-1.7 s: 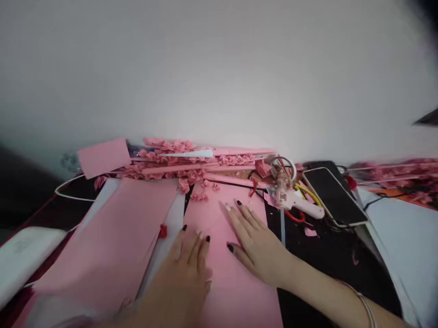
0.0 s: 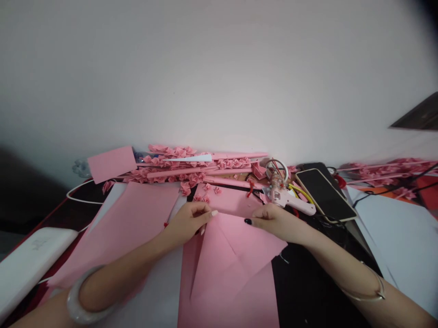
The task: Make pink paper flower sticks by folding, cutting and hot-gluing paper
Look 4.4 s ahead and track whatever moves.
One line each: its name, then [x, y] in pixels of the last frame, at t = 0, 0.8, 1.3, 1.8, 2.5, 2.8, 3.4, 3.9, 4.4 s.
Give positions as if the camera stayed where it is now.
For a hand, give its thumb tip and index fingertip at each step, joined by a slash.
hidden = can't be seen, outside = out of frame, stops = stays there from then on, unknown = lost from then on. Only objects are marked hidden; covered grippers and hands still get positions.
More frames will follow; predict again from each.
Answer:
left hand: [217, 210]/[207, 223] [226, 247]/[234, 232] [226, 243]/[227, 223] [221, 238]/[221, 221] [221, 239]/[220, 219] [221, 238]/[219, 219] stops
right hand: [248, 221]/[268, 226] [250, 212]/[244, 215] [262, 224]/[242, 211] [263, 236]/[243, 220] [258, 247]/[238, 234] [257, 251]/[236, 237] [256, 252]/[234, 240] [250, 255]/[232, 243] [248, 256]/[231, 244]

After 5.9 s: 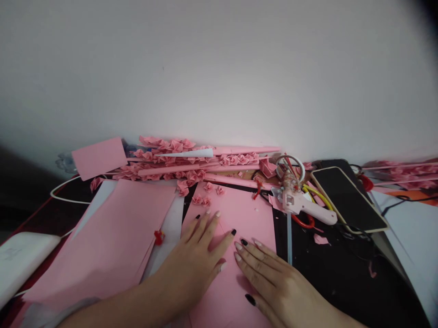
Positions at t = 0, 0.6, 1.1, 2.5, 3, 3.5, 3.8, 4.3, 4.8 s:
folded pink paper sheet: [231, 271] [231, 273] [231, 275] [232, 283] [231, 277] [231, 279] [230, 276] [229, 267] [224, 265]
left hand: [221, 257]/[234, 233] [220, 259]/[235, 231] [222, 261]/[233, 233] [222, 262]/[232, 231] [223, 262]/[229, 230] [226, 264]/[229, 230] [224, 256]/[227, 225] [212, 243]/[214, 222] [205, 236]/[216, 227]
right hand: [252, 286]/[232, 262] [247, 273]/[234, 244] [244, 276]/[233, 247] [261, 278]/[245, 248] [241, 261]/[230, 239] [240, 256]/[231, 239] [240, 243]/[242, 236] [255, 238]/[252, 249] [243, 240]/[239, 224]

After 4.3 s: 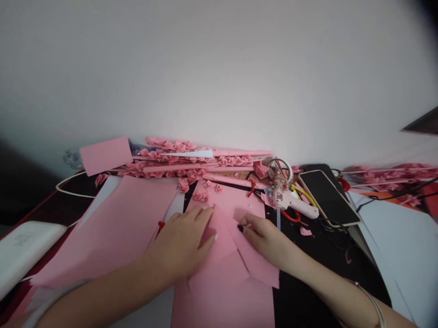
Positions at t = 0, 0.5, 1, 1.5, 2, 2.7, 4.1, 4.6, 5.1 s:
left hand: [211, 230]/[213, 213] [205, 225]/[215, 219] [204, 222]/[214, 220] [190, 245]/[217, 219] [192, 242]/[217, 219] [193, 243]/[217, 220] [218, 261]/[229, 230] [208, 267]/[221, 244] [201, 251]/[223, 234]
right hand: [249, 227]/[246, 235] [239, 229]/[234, 217] [233, 237]/[221, 218] [235, 237]/[226, 213] [234, 237]/[227, 208] [233, 235]/[224, 208] [231, 235]/[224, 204] stops

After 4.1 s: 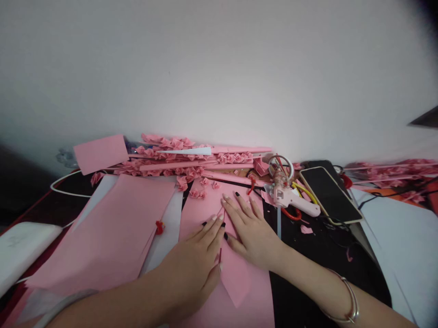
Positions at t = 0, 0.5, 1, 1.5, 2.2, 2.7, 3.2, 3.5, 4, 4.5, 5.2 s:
left hand: [217, 261]/[228, 229] [207, 267]/[220, 243] [200, 250]/[223, 232] [200, 253]/[223, 233] [196, 258]/[223, 233] [198, 252]/[222, 233] [206, 246]/[223, 230] [205, 246]/[223, 230] [199, 258]/[216, 240] [179, 313]/[200, 280] [199, 248]/[200, 251]
right hand: [231, 234]/[223, 203] [230, 233]/[223, 203] [229, 232]/[224, 203] [229, 234]/[222, 206] [229, 233]/[225, 203] [228, 234]/[224, 202] [223, 237]/[221, 204] [224, 235]/[220, 206] [223, 236]/[221, 205] [223, 237]/[219, 207] [238, 234]/[245, 231]

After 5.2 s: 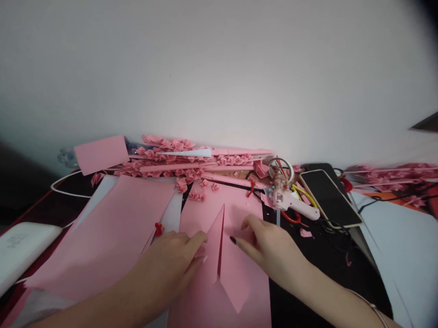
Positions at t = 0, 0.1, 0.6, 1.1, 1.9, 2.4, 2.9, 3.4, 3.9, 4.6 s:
folded pink paper sheet: [220, 258] [220, 259] [235, 258] [231, 252] [228, 249] [228, 246] [224, 247] [225, 251] stops
left hand: [198, 251]/[199, 254] [202, 251]/[206, 249] [217, 250]/[232, 239] [221, 254]/[231, 239] [215, 244]/[226, 230] [213, 239]/[219, 225] [213, 236]/[219, 221] [210, 237]/[216, 223] [206, 233]/[213, 218] [205, 233]/[215, 220]
right hand: [237, 237]/[244, 234] [231, 249]/[244, 245] [249, 229]/[249, 238] [243, 223]/[243, 223] [244, 227]/[236, 221] [243, 233]/[232, 220] [246, 237]/[232, 221] stops

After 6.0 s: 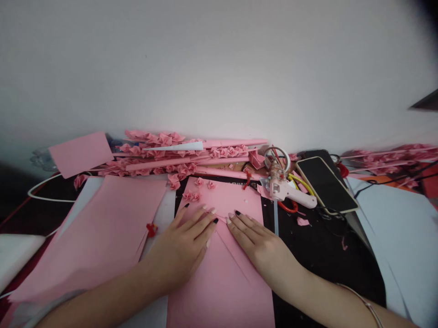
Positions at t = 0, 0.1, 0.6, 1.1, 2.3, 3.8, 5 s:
folded pink paper sheet: [220, 246] [220, 246] [221, 246] [221, 247] [221, 246] [227, 247] [231, 243]

